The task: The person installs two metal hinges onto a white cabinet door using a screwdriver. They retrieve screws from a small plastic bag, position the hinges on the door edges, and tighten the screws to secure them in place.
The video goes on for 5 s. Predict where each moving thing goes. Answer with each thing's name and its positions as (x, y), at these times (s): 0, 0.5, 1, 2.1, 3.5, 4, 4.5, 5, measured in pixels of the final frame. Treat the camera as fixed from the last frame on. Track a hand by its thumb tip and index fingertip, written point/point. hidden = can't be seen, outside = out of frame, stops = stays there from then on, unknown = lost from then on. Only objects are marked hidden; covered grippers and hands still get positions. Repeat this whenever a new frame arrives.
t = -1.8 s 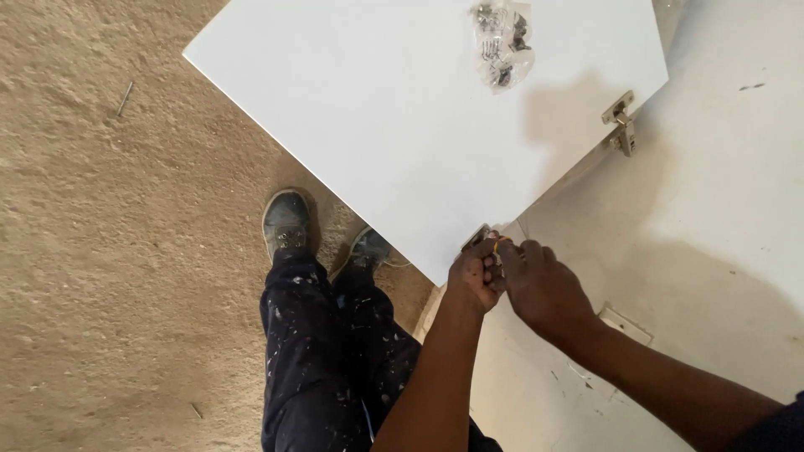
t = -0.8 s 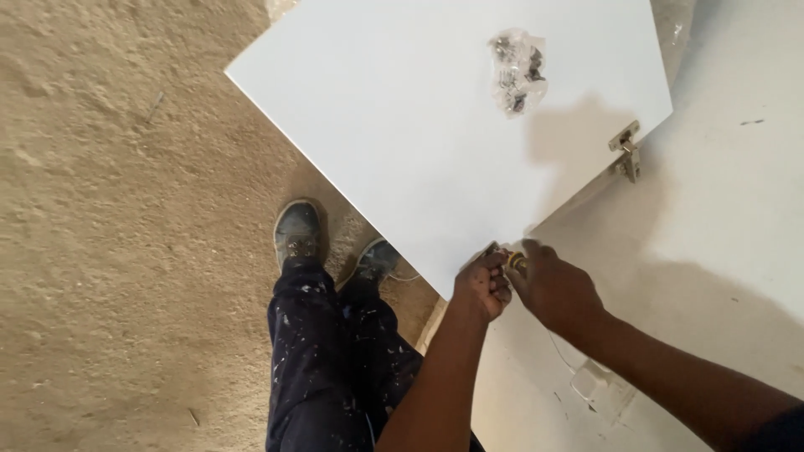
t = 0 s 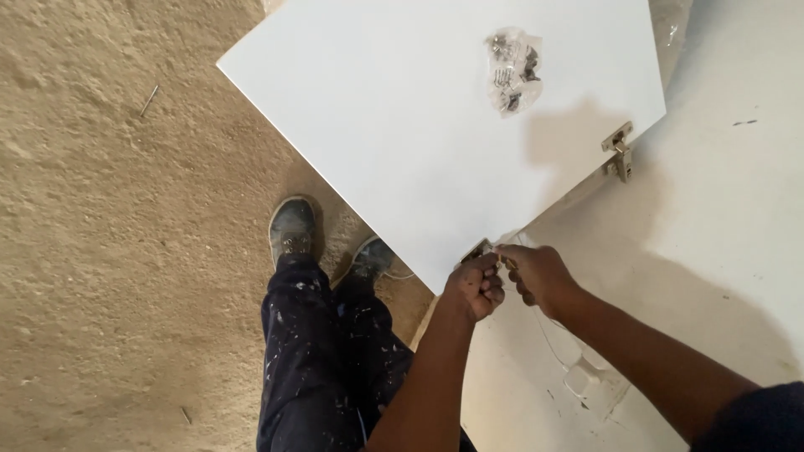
left hand: (498, 258)/(492, 264) (500, 251)/(487, 265) (497, 256)/(494, 267) (482, 263)/(487, 266) (497, 247)/(501, 248) (496, 250)/(495, 244) (496, 252)/(500, 253) (491, 253)/(492, 260)
right hand: (499, 247)/(505, 267) (509, 237)/(510, 254) (504, 264)/(520, 264) (522, 283)/(525, 266) (489, 279)/(512, 268) (511, 250)/(507, 270) (504, 265)/(505, 278) (492, 262)/(514, 270)

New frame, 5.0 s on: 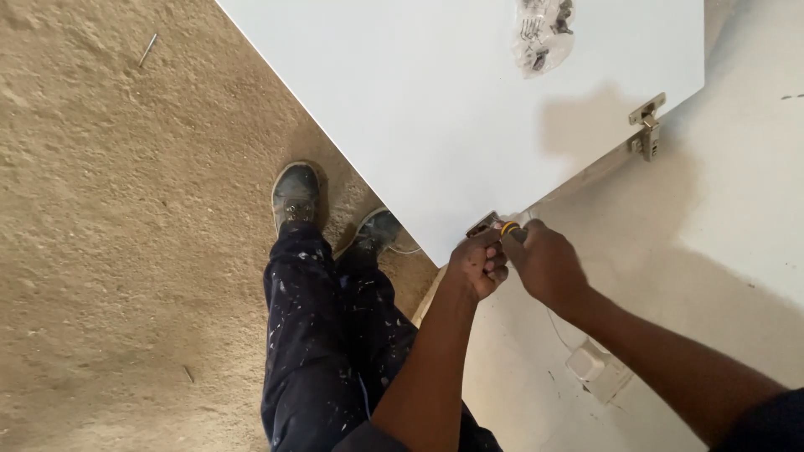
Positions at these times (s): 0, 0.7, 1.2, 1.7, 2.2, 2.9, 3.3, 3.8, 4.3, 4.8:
yellow and black screwdriver: (511, 231) (514, 230) (509, 233) (511, 233) (519, 257) (531, 296) (524, 296) (524, 291) (517, 287) (523, 285)
left hand: (502, 228)/(503, 235) (506, 230)/(501, 237) (499, 232)/(502, 231) (471, 247)/(481, 241) (466, 263)/(464, 264) (487, 263)/(487, 261) (486, 264)/(486, 264) (489, 252)/(487, 258) (489, 250)/(488, 253) (497, 262)/(498, 250)
right hand: (502, 237)/(525, 247) (508, 231)/(513, 249) (500, 245)/(526, 248) (505, 242)/(508, 253) (512, 263)/(513, 264) (522, 307)/(525, 294) (518, 309)/(521, 292) (515, 303)/(522, 282) (510, 296)/(520, 277) (518, 295)/(523, 275)

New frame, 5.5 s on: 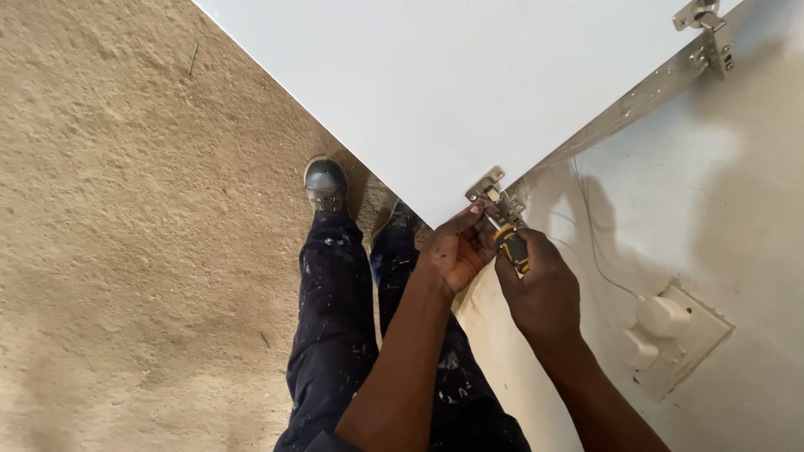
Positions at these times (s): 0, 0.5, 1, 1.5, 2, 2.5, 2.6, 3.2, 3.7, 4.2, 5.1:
yellow and black screwdriver: (509, 244) (501, 233) (497, 234) (490, 226) (479, 223) (481, 220) (482, 221) (470, 224) (479, 215) (483, 217) (479, 202)
left hand: (481, 207)/(483, 204) (476, 199)/(484, 204) (473, 208)/(477, 214) (474, 205)/(480, 207) (482, 204)/(490, 211) (480, 191)/(497, 196) (480, 194)/(497, 195) (482, 205)/(496, 206) (481, 203)/(492, 201) (476, 200)/(478, 212) (453, 175)/(433, 170)
right hand: (505, 251)/(519, 233) (493, 242)/(512, 224) (486, 244)/(508, 231) (476, 238)/(497, 239) (470, 247)/(495, 222) (468, 233)/(499, 224) (474, 234)/(501, 247) (455, 246)/(491, 212) (469, 235)/(497, 219) (482, 243)/(500, 236) (471, 219)/(496, 218)

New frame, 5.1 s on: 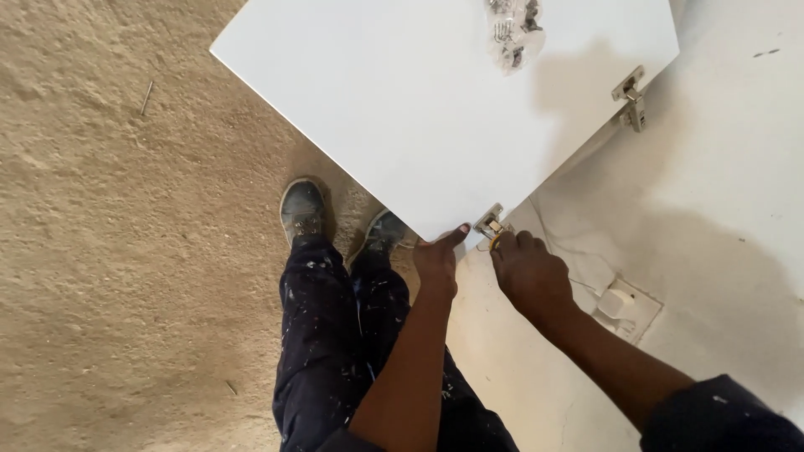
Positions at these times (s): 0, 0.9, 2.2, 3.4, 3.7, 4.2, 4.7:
right hand: (494, 256)/(510, 253) (484, 239)/(492, 253) (488, 256)/(502, 250) (485, 251)/(499, 233) (478, 232)/(484, 246) (490, 232)/(491, 249) (483, 250)/(507, 249)

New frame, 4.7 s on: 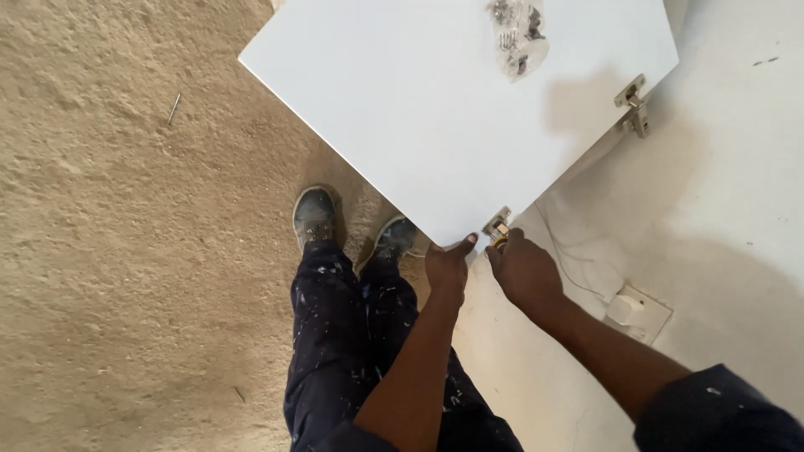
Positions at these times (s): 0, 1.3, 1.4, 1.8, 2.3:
yellow and black screwdriver: (499, 244) (493, 243) (497, 242) (525, 206) (577, 191)
left hand: (482, 232)/(457, 227) (468, 219)/(437, 216) (468, 220)/(436, 218) (476, 161)/(449, 178) (498, 42)/(486, 48)
right hand: (489, 250)/(512, 250) (489, 227)/(489, 245) (490, 229)/(491, 246) (521, 201)/(516, 203) (544, 176)/(544, 178)

